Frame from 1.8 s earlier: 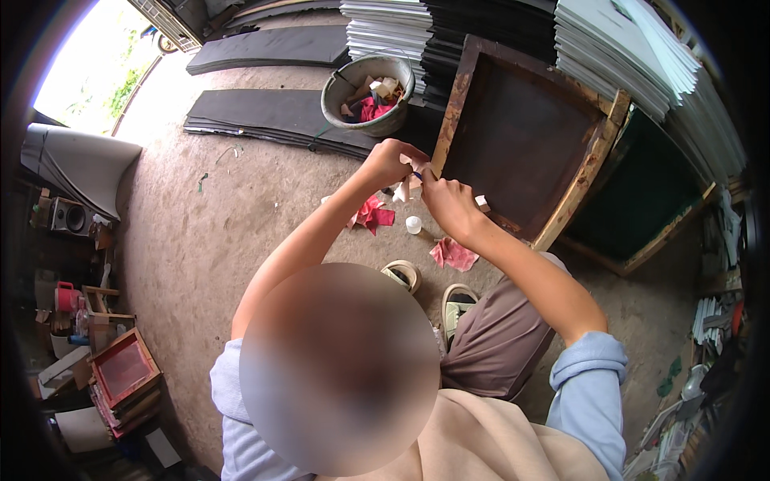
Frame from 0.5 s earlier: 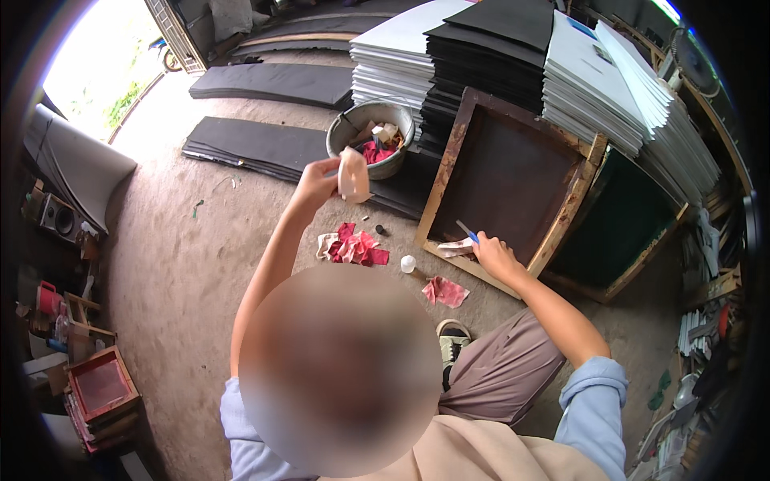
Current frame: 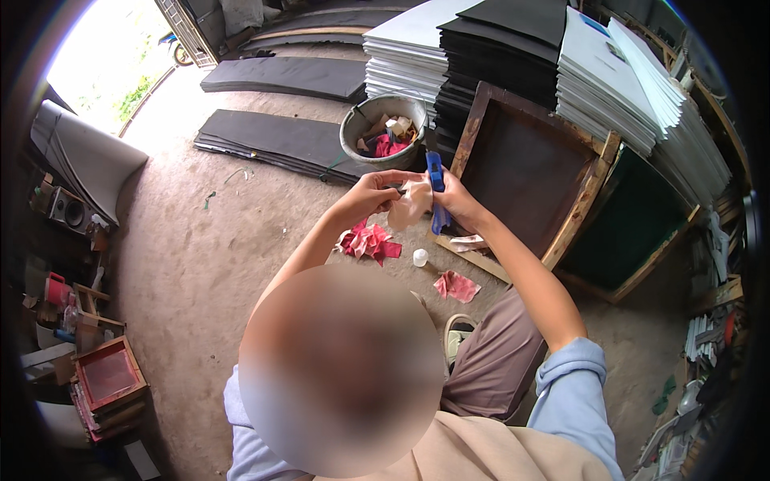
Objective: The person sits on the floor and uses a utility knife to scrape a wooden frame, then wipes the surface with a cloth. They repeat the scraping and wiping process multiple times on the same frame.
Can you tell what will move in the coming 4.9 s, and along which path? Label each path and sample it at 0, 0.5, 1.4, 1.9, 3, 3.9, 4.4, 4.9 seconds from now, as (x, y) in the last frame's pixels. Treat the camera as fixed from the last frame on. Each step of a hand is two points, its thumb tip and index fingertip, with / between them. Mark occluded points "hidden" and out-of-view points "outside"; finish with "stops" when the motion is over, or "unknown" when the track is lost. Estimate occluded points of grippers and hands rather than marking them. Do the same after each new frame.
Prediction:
blue utility knife: (436, 183) (457, 158) (429, 242) (409, 233) stops
pink stained rag: (457, 286) (457, 286) (457, 286) (457, 286) (457, 286) (468, 287) (465, 290) (446, 224)
pale pink-stained cloth piece: (468, 243) (468, 243) (468, 243) (468, 243) (471, 248) (454, 258) (450, 266) hidden
cream cloth piece: (410, 204) (439, 164) (388, 241) (426, 216) (458, 276) stops
left hand: (399, 195)/(414, 177) (374, 142)/(383, 129) (389, 239)/(384, 240) (420, 210)/(423, 213) (461, 267)/(453, 259) (451, 285)/(453, 269) (444, 287)/(447, 272) (447, 239)/(445, 225)
right hand: (416, 192)/(417, 178) (438, 166)/(452, 159) (416, 236)/(425, 231) (424, 212)/(420, 205) (492, 255)/(494, 246) (481, 287)/(480, 281) (476, 295)/(477, 288) (452, 232)/(451, 226)

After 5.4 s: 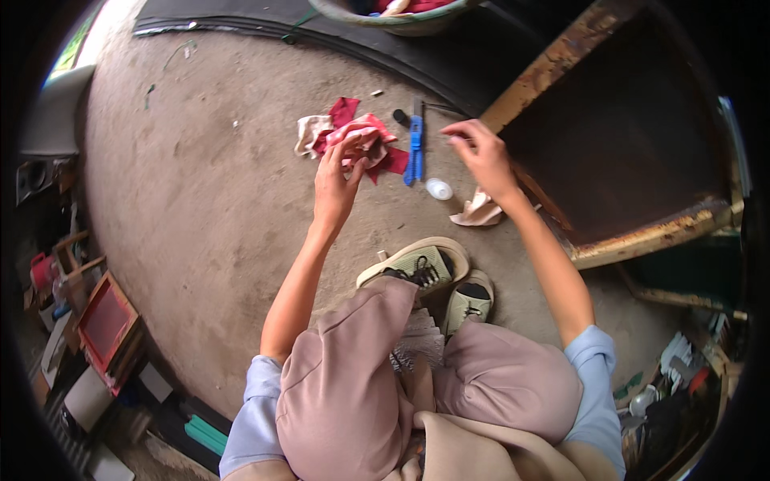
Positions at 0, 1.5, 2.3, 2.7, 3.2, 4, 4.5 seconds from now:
small white plastic bottle: (439, 190) (525, 202) (525, 212) (478, 194) (460, 195) stops
pink stained rag: (359, 144) (377, 140) stops
pale pink-stained cloth piece: hidden (549, 203) (527, 217) (514, 213) (624, 210) (654, 168) (667, 159)
left hand: (369, 162)/(360, 135) (511, 215)/(524, 187) (504, 219)/(523, 199) (475, 207)/(484, 183) (475, 183)/(489, 154) (509, 105)/(531, 67) (506, 105)/(524, 66)
right hand: (459, 138)/(450, 130) (555, 214)/(555, 205) (542, 220)/(536, 205) (531, 212)/(522, 198) (634, 216)/(634, 205) (614, 161)/(648, 148) (613, 137)/(654, 127)

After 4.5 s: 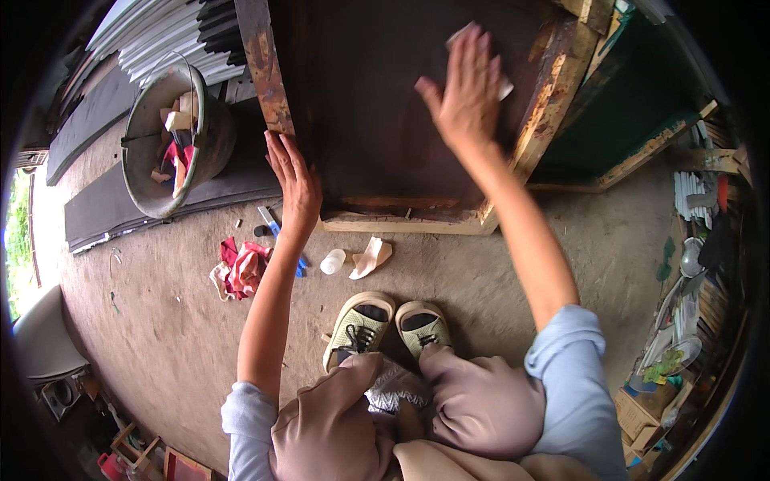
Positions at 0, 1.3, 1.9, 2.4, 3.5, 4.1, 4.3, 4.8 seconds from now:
pale pink-stained cloth piece: (479, 60) (504, 48) (460, 45) (478, 134) (509, 65) (465, 152) (486, 88) (481, 52)
right hand: (409, 102)/(435, 49) (445, 66)/(489, 29) (410, 89)/(433, 41) (434, 150)/(476, 117) (434, 86)/(496, 55) (422, 172)/(459, 129) (429, 121)/(481, 83) (433, 103)/(466, 54)

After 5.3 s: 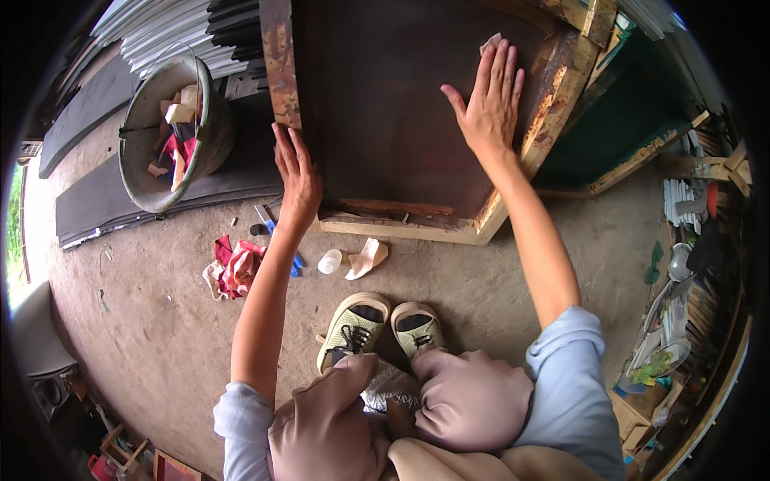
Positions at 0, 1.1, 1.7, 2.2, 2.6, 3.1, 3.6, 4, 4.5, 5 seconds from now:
pale pink-stained cloth piece: (497, 57) (416, 137) (430, 210) stops
cream cloth piece: (367, 259) (367, 259) (361, 264) (490, 133) (488, 70) (380, 146) (464, 30) (415, 51) (396, 187) (406, 125)
left hand: (308, 168)/(290, 130) (312, 166)/(293, 131) (321, 192)/(306, 160) stops
right hand: (437, 97)/(479, 52) (405, 182)/(405, 137) (380, 258)/(374, 254) (505, 142)/(508, 138) (430, 106)/(452, 65) (390, 160)/(370, 130) (439, 75)/(433, 40) (405, 92)/(402, 55) (417, 181)/(391, 168) (435, 132)/(405, 113)

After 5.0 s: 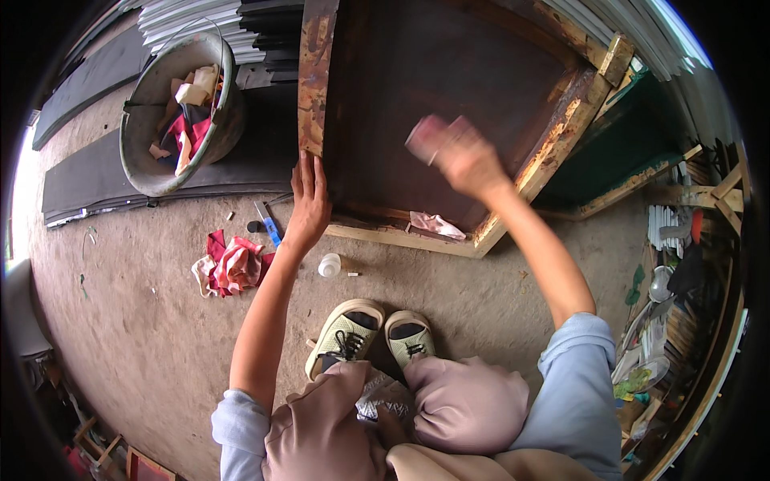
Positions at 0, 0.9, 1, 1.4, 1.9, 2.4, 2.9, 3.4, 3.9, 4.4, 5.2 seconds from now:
cream cloth piece: (428, 137) (486, 150) (517, 96) (493, 151) (497, 106) (483, 40) (465, 36) (459, 100) (408, 127) (396, 239) (390, 242)
left hand: (325, 196)/(316, 156) (316, 196)/(303, 163) (315, 197)/(303, 164) (316, 198)/(300, 164) (322, 199)/(310, 161) (327, 198)/(318, 158) (328, 198)/(319, 158) (323, 197)/(311, 158) (323, 199)/(311, 159) (319, 250)/(318, 222) (343, 269)/(339, 246)
right hand: (452, 147)/(427, 125) (446, 150)/(494, 137) (466, 101)/(523, 97) (451, 155)/(501, 141) (472, 121)/(497, 89) (469, 68)/(471, 35) (457, 68)/(458, 33) (421, 132)/(456, 99) (409, 150)/(409, 125) (392, 241)/(394, 233) (433, 226)/(437, 221)

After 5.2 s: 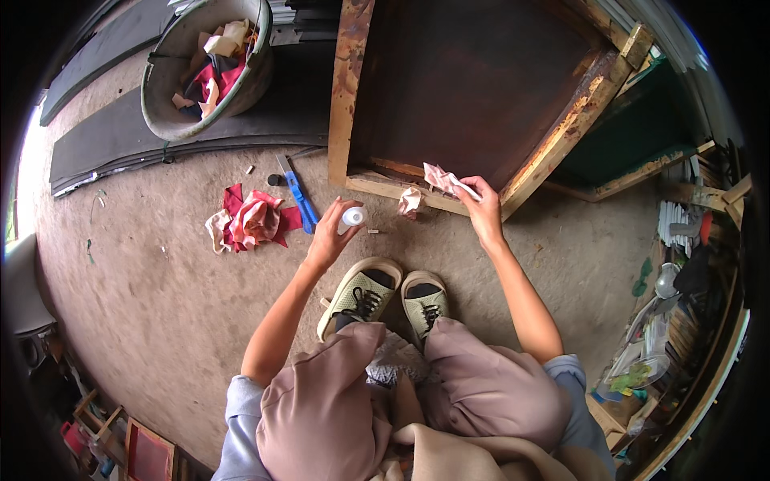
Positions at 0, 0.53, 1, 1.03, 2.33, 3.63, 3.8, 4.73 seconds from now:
small white plastic bottle: (353, 218) (399, 206) (409, 206) (409, 206) (359, 217) stops
pale pink-stained cloth piece: (448, 182) (424, 194) (424, 195) (424, 195) (494, 138) (476, 120) (452, 146) (423, 146)
left hand: (361, 227)/(358, 203) (401, 221)/(401, 192) (401, 220)/(406, 194) (401, 220)/(405, 194) (344, 194)/(338, 169) (347, 152)/(343, 147) (350, 152)/(345, 147) (349, 154)/(349, 147)
right hand: (454, 188)/(457, 184) (434, 194)/(426, 190) (435, 199)/(424, 194) (435, 200)/(424, 194) (471, 166)/(459, 148) (473, 130)/(472, 127) (453, 143)/(450, 142) (426, 154)/(420, 148)

